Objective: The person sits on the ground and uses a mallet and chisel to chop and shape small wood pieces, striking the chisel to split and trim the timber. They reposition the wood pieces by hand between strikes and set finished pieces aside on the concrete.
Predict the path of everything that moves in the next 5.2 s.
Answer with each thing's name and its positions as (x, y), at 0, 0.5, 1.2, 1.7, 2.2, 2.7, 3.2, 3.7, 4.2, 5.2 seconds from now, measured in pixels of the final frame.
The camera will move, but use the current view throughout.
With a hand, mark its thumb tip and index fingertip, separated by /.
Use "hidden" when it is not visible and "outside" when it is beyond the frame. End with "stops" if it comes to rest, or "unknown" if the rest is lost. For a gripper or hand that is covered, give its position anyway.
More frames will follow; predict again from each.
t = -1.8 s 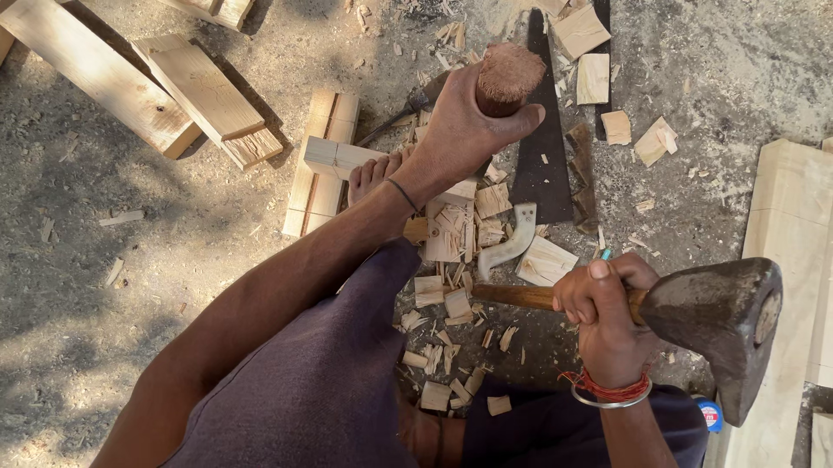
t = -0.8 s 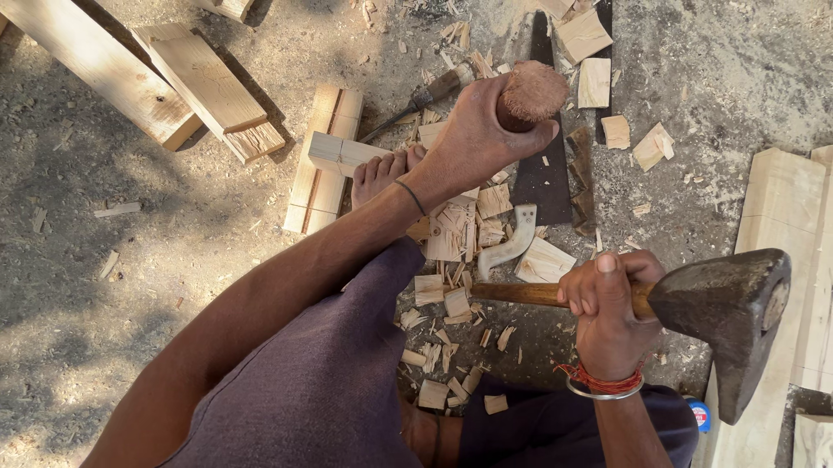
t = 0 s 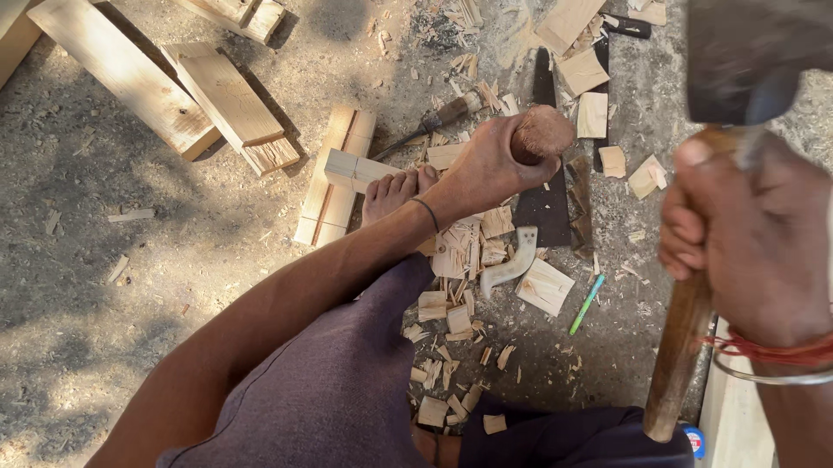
wooden-handled adze hammer: (729, 117) (660, 122) (674, 265) (655, 364) (664, 354) (654, 347) (657, 340) (696, 283) (745, 273) (728, 249)
wide chisel with thick wooden handle: (535, 140) (531, 146) (526, 133) (456, 128) (531, 111) (522, 131) (547, 151) (540, 147) (532, 166) (512, 168)
left hand: (557, 165)/(550, 143) (553, 170)/(544, 156) (550, 168)/(538, 149) (510, 135)/(492, 126) (560, 140)/(547, 82) (554, 166)/(539, 147) (568, 182)/(553, 165) (561, 178)/(546, 165) (552, 193)/(540, 177) (536, 195)/(518, 188)
right hand: (696, 178)/(684, 215) (620, 164)/(624, 203) (603, 269)/(607, 305) (589, 312)/(586, 339) (601, 304)/(598, 331) (594, 300)/(592, 325) (592, 297)/(589, 322) (832, 198)/(765, 264) (822, 226)/(760, 257) (674, 194)/(652, 234)

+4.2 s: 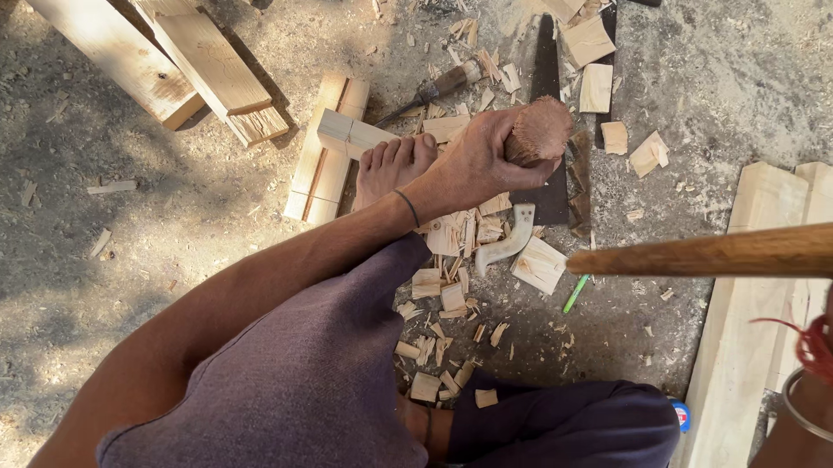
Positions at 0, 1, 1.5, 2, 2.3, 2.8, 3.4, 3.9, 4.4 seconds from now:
wooden-handled adze hammer: (755, 252) (738, 227) (616, 231) (637, 337) (644, 331) (647, 325) (756, 285) (752, 253) (723, 238)
wide chisel with thick wooden handle: (532, 139) (512, 141) (504, 147) (517, 109) (510, 112) (516, 114) (541, 137) (519, 148) (508, 143)
left hand: (552, 168)/(540, 151) (536, 170)/(518, 162) (531, 185)/(522, 165) (551, 145)/(529, 142) (542, 148)/(523, 139) (549, 155)/(527, 147) (558, 173)/(546, 146) (538, 185)/(530, 158) (527, 174)/(510, 163)
right hand: outside/(771, 236) (684, 168)/(657, 211) (572, 245)/(572, 290) (579, 296)/(576, 323) (585, 291)/(583, 318) (590, 284)/(586, 313) (807, 237)/(728, 281) (697, 214)/(662, 238) (740, 165)/(691, 207)

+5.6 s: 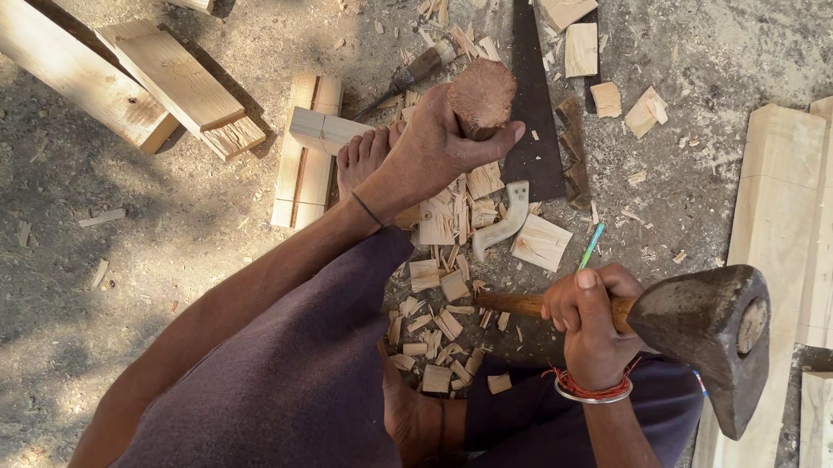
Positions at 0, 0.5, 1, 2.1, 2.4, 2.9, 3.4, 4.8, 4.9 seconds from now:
wooden-handled adze hammer: (657, 316) (656, 286) (599, 169) (680, 212) (687, 226) (621, 169) (553, 151) (656, 297) (652, 296)
wide chisel with thick wooden handle: (478, 107) (502, 130) (497, 131) (488, 118) (484, 140) (484, 135) (467, 135) (464, 65) (478, 76)
left hand: (522, 137)/(495, 136) (535, 161)/(526, 115) (529, 165)/(534, 106) (522, 155)/(505, 137) (519, 182)/(513, 142) (511, 168)/(504, 142) (507, 162)/(503, 138) (523, 83)/(496, 92) (529, 88)/(509, 79)
right hand: (588, 272)/(588, 303) (588, 244)/(589, 276) (543, 192)/(567, 176) (624, 230)/(602, 248) (615, 227)/(602, 272) (543, 192)/(559, 201) (514, 184)/(544, 195) (588, 258)/(579, 288) (587, 257)/(576, 277)

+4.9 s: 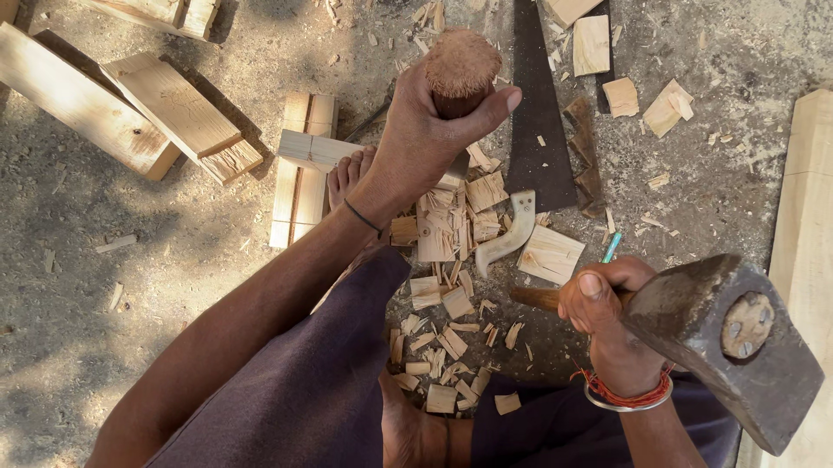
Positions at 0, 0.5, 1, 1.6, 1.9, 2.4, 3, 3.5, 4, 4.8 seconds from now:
wooden-handled adze hammer: (664, 322) (656, 326) (654, 318) (649, 312) (647, 306) (562, 132) (544, 318) (500, 321) (504, 329) (504, 329)
wide chisel with thick wooden handle: (458, 91) (445, 83) (442, 80) (445, 85) (473, 85) (481, 122) (501, 94) (461, 77) (543, 36) (467, 113)
left hand: (511, 102)/(494, 91) (507, 106)/(473, 97) (504, 105)/(470, 100) (504, 108)/(472, 100) (527, 113)/(502, 75) (526, 145)/(508, 79) (525, 130)/(521, 78) (489, 89)/(467, 47) (569, 86)/(538, 10) (460, 71)/(443, 62)
right hand: (591, 279)/(581, 298) (575, 285)/(565, 299) (577, 278)/(570, 293) (574, 279)/(568, 281) (569, 271)/(566, 279) (530, 147)/(554, 172) (533, 305)/(538, 316) (493, 310)/(513, 331) (446, 183)/(474, 141) (462, 181)/(455, 143)

